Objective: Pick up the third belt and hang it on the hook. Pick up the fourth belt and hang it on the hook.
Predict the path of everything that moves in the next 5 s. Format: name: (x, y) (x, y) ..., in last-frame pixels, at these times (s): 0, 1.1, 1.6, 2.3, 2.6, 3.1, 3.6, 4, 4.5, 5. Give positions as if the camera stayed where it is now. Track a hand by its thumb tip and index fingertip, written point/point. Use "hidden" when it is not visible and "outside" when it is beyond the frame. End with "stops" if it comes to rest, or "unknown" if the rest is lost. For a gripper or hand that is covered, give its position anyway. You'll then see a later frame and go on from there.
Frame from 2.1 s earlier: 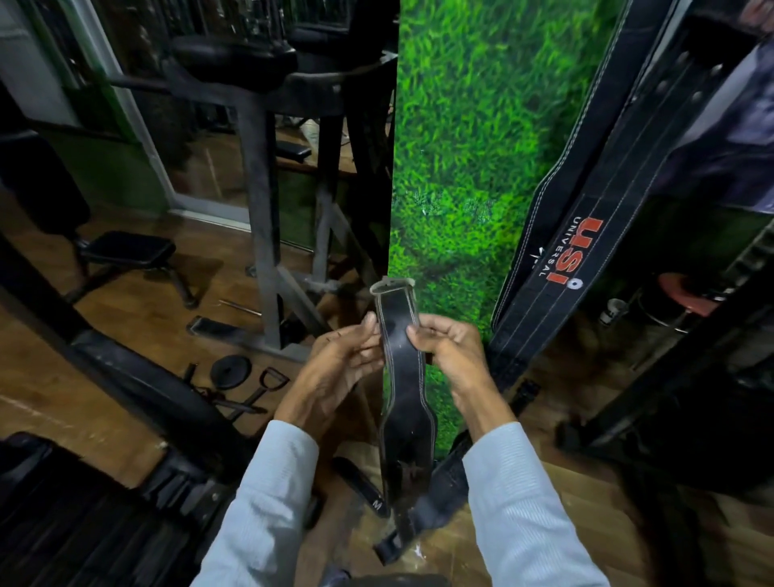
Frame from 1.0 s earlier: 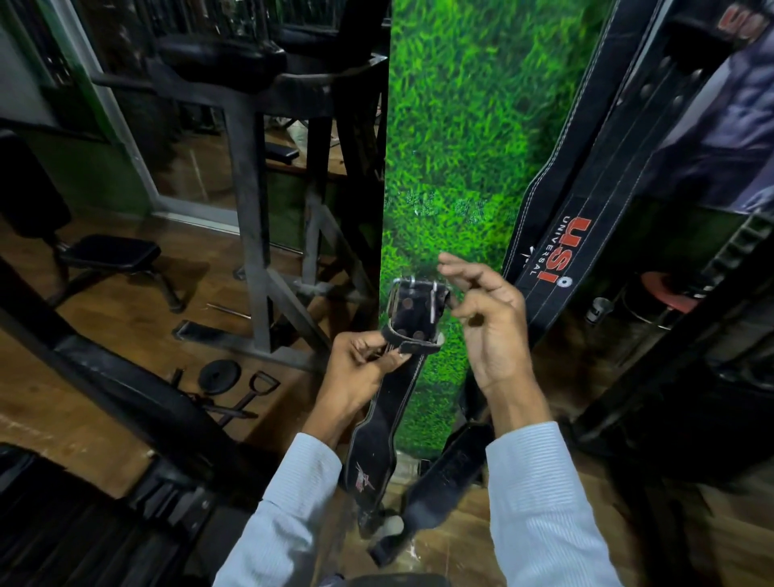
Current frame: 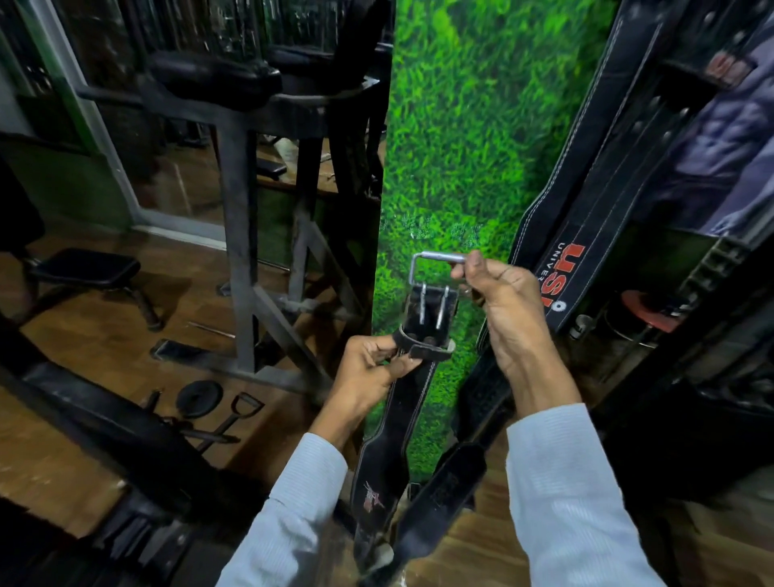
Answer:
black lifting belt with red star logo: (383, 466) (585, 49) (576, 48) (628, 96) (587, 158) stops
black Iron Blast lifting belt: (355, 515) (355, 515) (355, 515) (355, 515) (355, 515) (355, 515) (355, 515) (355, 515) (355, 515) (353, 488)
left hand: (418, 359)/(421, 345) outside outside outside outside (498, 215)/(501, 220) (424, 430)/(426, 432) (374, 575)/(374, 580) (340, 573)/(339, 583) (321, 582)/outside
right hand: (470, 252)/(455, 274) outside outside outside outside (561, 200)/(548, 185) (461, 431)/(452, 424) (421, 571)/(415, 562) (370, 564)/(364, 560) (351, 545)/(357, 553)

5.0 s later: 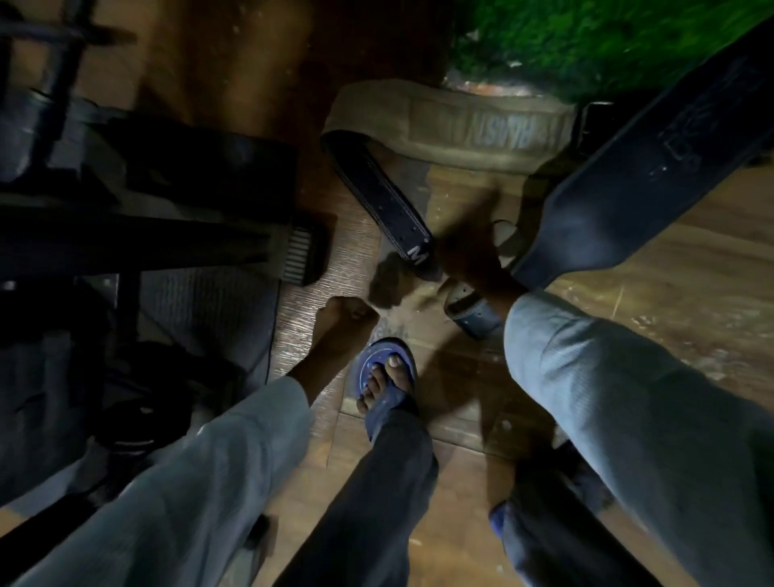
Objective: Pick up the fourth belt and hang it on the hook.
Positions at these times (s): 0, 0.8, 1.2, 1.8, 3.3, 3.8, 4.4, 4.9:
black Iron Blast lifting belt: (441, 125) (452, 183) hidden hidden hidden hidden hidden hidden
left hand: (375, 320)/(371, 328) (364, 310)/(364, 328) outside unknown
right hand: (434, 246)/(447, 258) (373, 358)/(383, 340) outside unknown

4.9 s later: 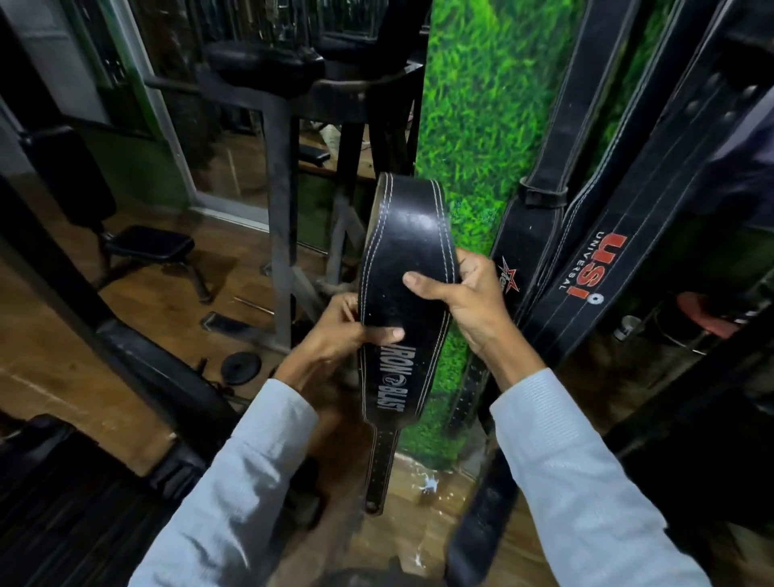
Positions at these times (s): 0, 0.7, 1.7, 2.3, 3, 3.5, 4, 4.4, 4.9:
black Iron Blast lifting belt: (403, 333) (401, 397) (395, 419) (388, 418) (395, 423) (437, 368) (468, 252) (469, 244) (474, 284)
left hand: (401, 335)/(398, 313) (396, 288)/(407, 286) (407, 297)/(408, 275) (412, 301)/(407, 283) (391, 267)/(385, 252) (470, 28)/(475, 54) outside outside outside
right hand: (408, 285)/(415, 264) (413, 298)/(418, 269) (497, 279)/(481, 277) (463, 231)/(411, 263) (454, 247)/(453, 241) (473, 203)/(484, 179) (478, 152)/(493, 152) (491, 146)/(491, 130) (501, 155)/(500, 139)

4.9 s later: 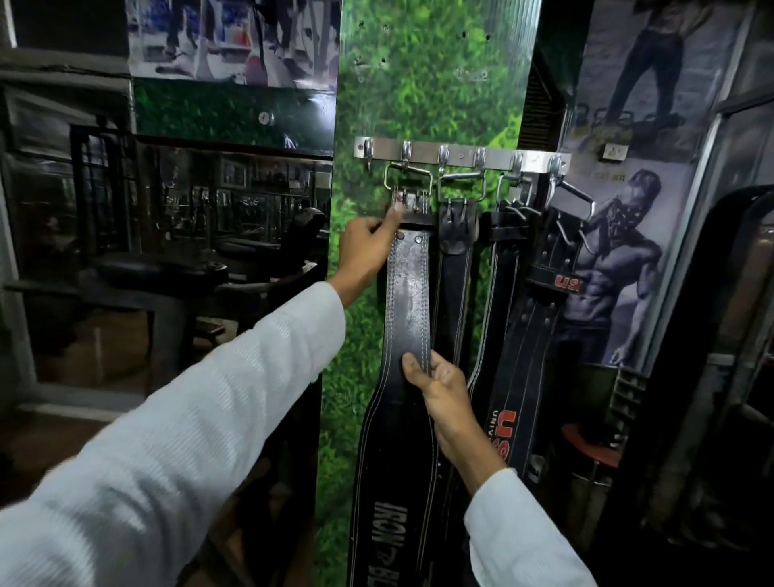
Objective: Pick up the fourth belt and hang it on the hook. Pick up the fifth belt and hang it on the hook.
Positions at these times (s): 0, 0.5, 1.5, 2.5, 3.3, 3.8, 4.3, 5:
black Iron Blast lifting belt: (397, 478) (378, 534) (408, 584) hidden hidden (361, 583) stops
left hand: (402, 208)/(387, 242) (392, 357)/(389, 389) outside outside unknown
right hand: (403, 362)/(398, 348) (384, 428)/(383, 416) outside outside outside outside outside outside

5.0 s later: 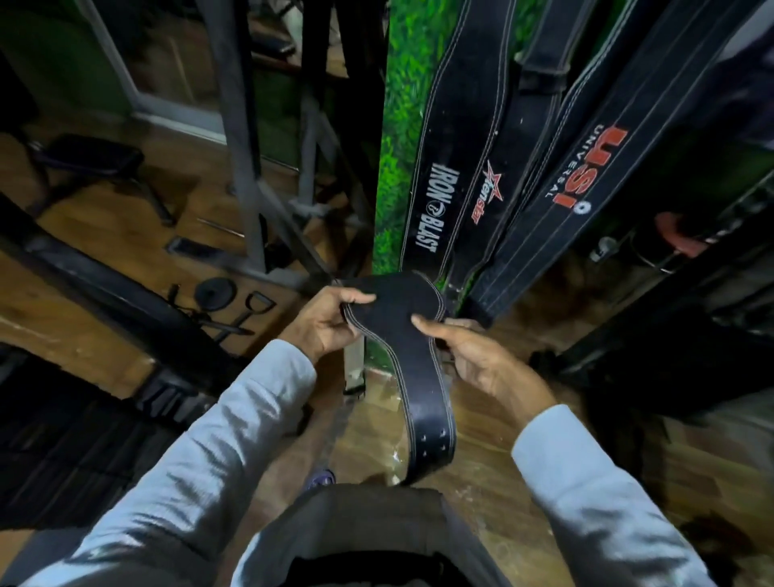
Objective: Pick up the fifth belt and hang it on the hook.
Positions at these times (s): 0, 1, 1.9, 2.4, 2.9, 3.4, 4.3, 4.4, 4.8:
black lifting belt with outlined USI logo: (393, 309) (328, 274) (321, 331) (329, 348) (319, 356) (316, 350) (387, 213) (394, 195) (390, 181)
left hand: (372, 308)/(387, 301) (296, 245)/(307, 235) (295, 208)/(290, 208) (274, 105)/(265, 113) (315, 156)/(305, 168) (309, 156)/(302, 162) outside outside outside
right hand: (409, 322)/(420, 336) (341, 226)/(343, 217) (324, 200)/(320, 217) (304, 202)/(301, 196) outside/(321, 55) outside/(311, 32) outside outside outside

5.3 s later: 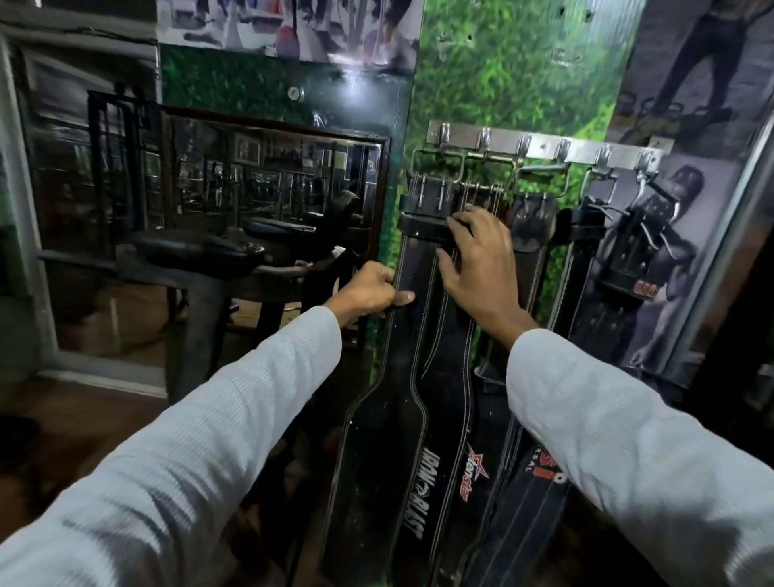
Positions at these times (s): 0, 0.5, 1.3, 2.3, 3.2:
black lifting belt with outlined USI logo: (373, 478) (412, 517) outside outside outside
left hand: (411, 297)/(409, 299) (405, 440)/(403, 433) (409, 579)/outside outside outside
right hand: (445, 249)/(458, 220) (417, 363)/(424, 360) outside outside outside

